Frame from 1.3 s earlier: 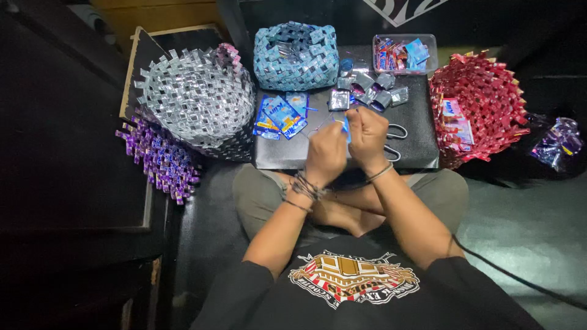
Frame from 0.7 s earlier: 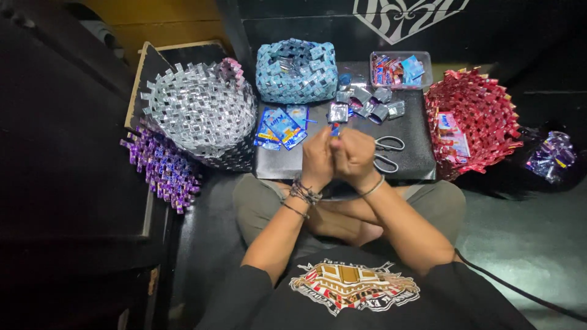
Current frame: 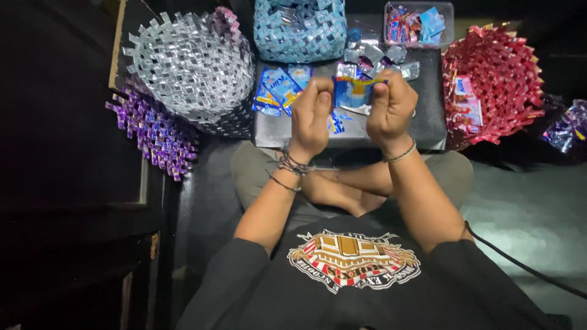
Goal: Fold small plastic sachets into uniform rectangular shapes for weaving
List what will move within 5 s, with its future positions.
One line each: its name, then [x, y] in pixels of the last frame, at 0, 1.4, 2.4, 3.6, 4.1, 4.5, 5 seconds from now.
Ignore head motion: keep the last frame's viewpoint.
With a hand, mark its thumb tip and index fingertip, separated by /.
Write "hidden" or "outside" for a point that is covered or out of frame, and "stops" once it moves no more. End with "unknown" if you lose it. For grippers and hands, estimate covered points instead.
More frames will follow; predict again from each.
blue and yellow sachet with silver lining: [354, 93] [358, 110] [361, 96] [357, 97] [359, 105] [355, 108] [365, 87]
left hand: [321, 92]/[335, 97] [355, 97]/[353, 111] [350, 90]/[348, 104] [348, 104]/[352, 102] [351, 111]/[355, 112] [355, 115]/[358, 116] [342, 94]/[350, 93]
right hand: [384, 83]/[372, 94] [367, 91]/[360, 104] [378, 87]/[376, 108] [351, 110]/[359, 119] [366, 102]/[367, 111] [365, 106]/[368, 118] [397, 88]/[385, 91]

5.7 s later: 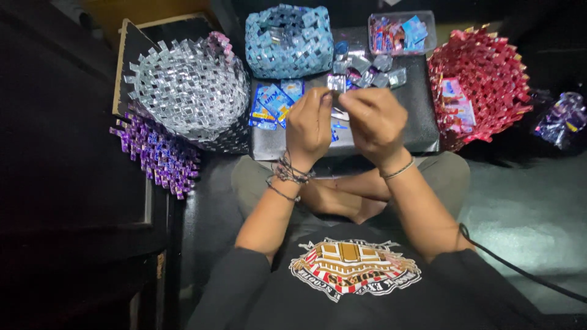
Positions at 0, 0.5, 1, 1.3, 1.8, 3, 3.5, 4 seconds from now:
blue and yellow sachet with silver lining: [337, 98] [328, 118] [335, 121] [344, 112] [346, 107] [333, 105] [322, 102] [306, 103]
left hand: [325, 96]/[332, 94] [319, 113]/[324, 119] [316, 123]/[312, 116] [331, 122]/[331, 119] [331, 119]/[332, 112] [339, 111]/[338, 111] [322, 93]/[324, 109] [308, 100]/[308, 110]
right hand: [347, 104]/[338, 100] [336, 120]/[329, 117] [336, 128]/[339, 136] [342, 119]/[343, 131] [346, 118]/[343, 128] [337, 127]/[334, 125] [337, 127]/[335, 109] [329, 107]/[332, 110]

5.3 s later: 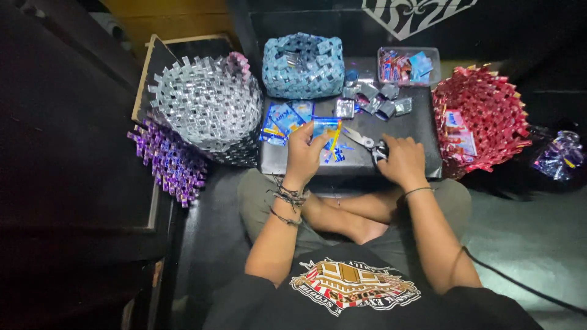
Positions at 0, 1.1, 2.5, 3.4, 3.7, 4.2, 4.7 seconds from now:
blue and yellow sachet with silver lining: [326, 132] [343, 136] [348, 144] [340, 137] [339, 119] [350, 129] [361, 135]
black-handled scissors: [371, 146] [388, 150] [386, 156] [393, 151] [396, 131] [397, 118] [388, 133]
left hand: [321, 134]/[325, 131] [346, 136]/[339, 144] [351, 143]/[352, 145] [344, 134]/[343, 138] [337, 124]/[346, 116] [346, 132]/[357, 137] [352, 146]/[360, 125]
right hand: [381, 160]/[384, 137] [393, 177]/[383, 145] [388, 176]/[381, 153] [393, 171]/[387, 148] [393, 151]/[395, 132] [387, 139]/[387, 117] [380, 156]/[386, 123]

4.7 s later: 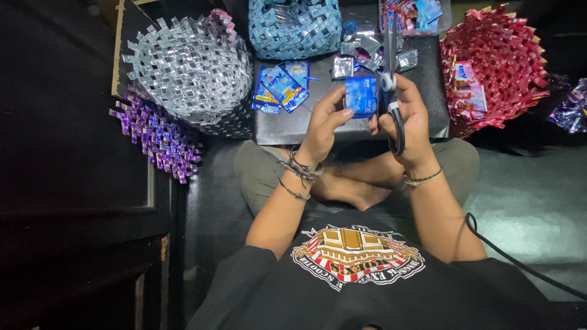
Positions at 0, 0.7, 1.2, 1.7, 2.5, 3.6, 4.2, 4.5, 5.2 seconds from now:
blue and yellow sachet with silver lining: [360, 96] [329, 86] [342, 104] [343, 108] [348, 112] [341, 103] [349, 104] [361, 98] [342, 100]
black-handled scissors: [390, 92] [393, 111] [388, 117] [390, 119] [391, 125] [394, 84] [383, 93] [388, 97] [393, 111]
left hand: [350, 110]/[359, 85] [328, 88]/[335, 81] [339, 106]/[349, 106] [341, 110]/[354, 112] [343, 114]/[349, 120] [332, 105]/[336, 110] [342, 124]/[353, 103] [359, 108]/[362, 94] [348, 94]/[347, 101]
right hand: [381, 119]/[388, 80] [385, 135]/[385, 99] [393, 146]/[381, 111] [395, 147]/[382, 112] [394, 147]/[382, 120] [383, 106]/[383, 83] [361, 117]/[375, 89] [360, 112]/[387, 79] [380, 133]/[384, 94]

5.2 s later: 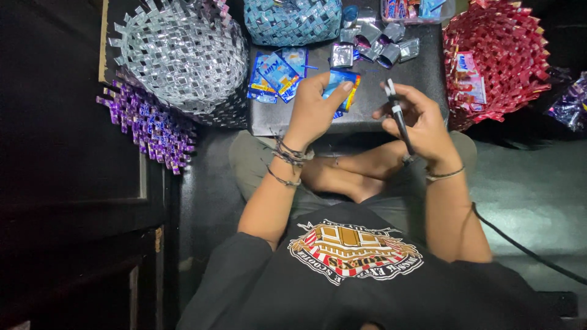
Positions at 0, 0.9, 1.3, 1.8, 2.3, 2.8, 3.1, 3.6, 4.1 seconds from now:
blue and yellow sachet with silver lining: [341, 90] [346, 100] [346, 102] [347, 103] [327, 91] [320, 104] [330, 111] [339, 120] [322, 131]
black-handled scissors: [393, 102] [393, 116] [392, 117] [392, 118] [383, 97] [370, 85] [376, 81] stops
left hand: [347, 83]/[347, 90] [352, 100]/[345, 110] [350, 102]/[346, 110] [350, 103]/[347, 110] [330, 92]/[333, 90] [315, 105]/[320, 96] [333, 118]/[337, 103] [332, 128]/[340, 123] [315, 124]/[315, 117]
right hand: [380, 124]/[385, 84] [391, 141]/[382, 105] [390, 141]/[382, 108] [388, 141]/[383, 109] [381, 120]/[395, 99] [369, 103]/[372, 86] [339, 116]/[336, 106] [347, 119]/[343, 124] [323, 154]/[330, 137]

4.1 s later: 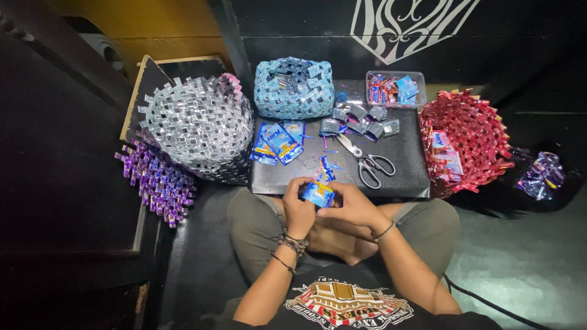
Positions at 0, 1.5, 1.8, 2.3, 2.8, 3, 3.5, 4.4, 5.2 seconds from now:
blue and yellow sachet with silver lining: [318, 194] [331, 183] [334, 184] [345, 168] [340, 157] [339, 161] [334, 165] [346, 161] [338, 159]
left hand: [312, 188]/[312, 182] [324, 183]/[328, 178] [326, 170]/[327, 175] [348, 151]/[351, 168] [338, 139]/[347, 151] [334, 157]/[330, 163] [336, 176]/[334, 179] [340, 160]/[337, 166] [337, 162]/[338, 166]
right hand: [319, 215]/[325, 200] [338, 178]/[338, 183] [340, 178]/[342, 183] [348, 163]/[355, 146] [345, 162]/[352, 136] [348, 156]/[359, 135] [344, 165]/[352, 153] [359, 162]/[356, 134] [344, 163]/[352, 142]

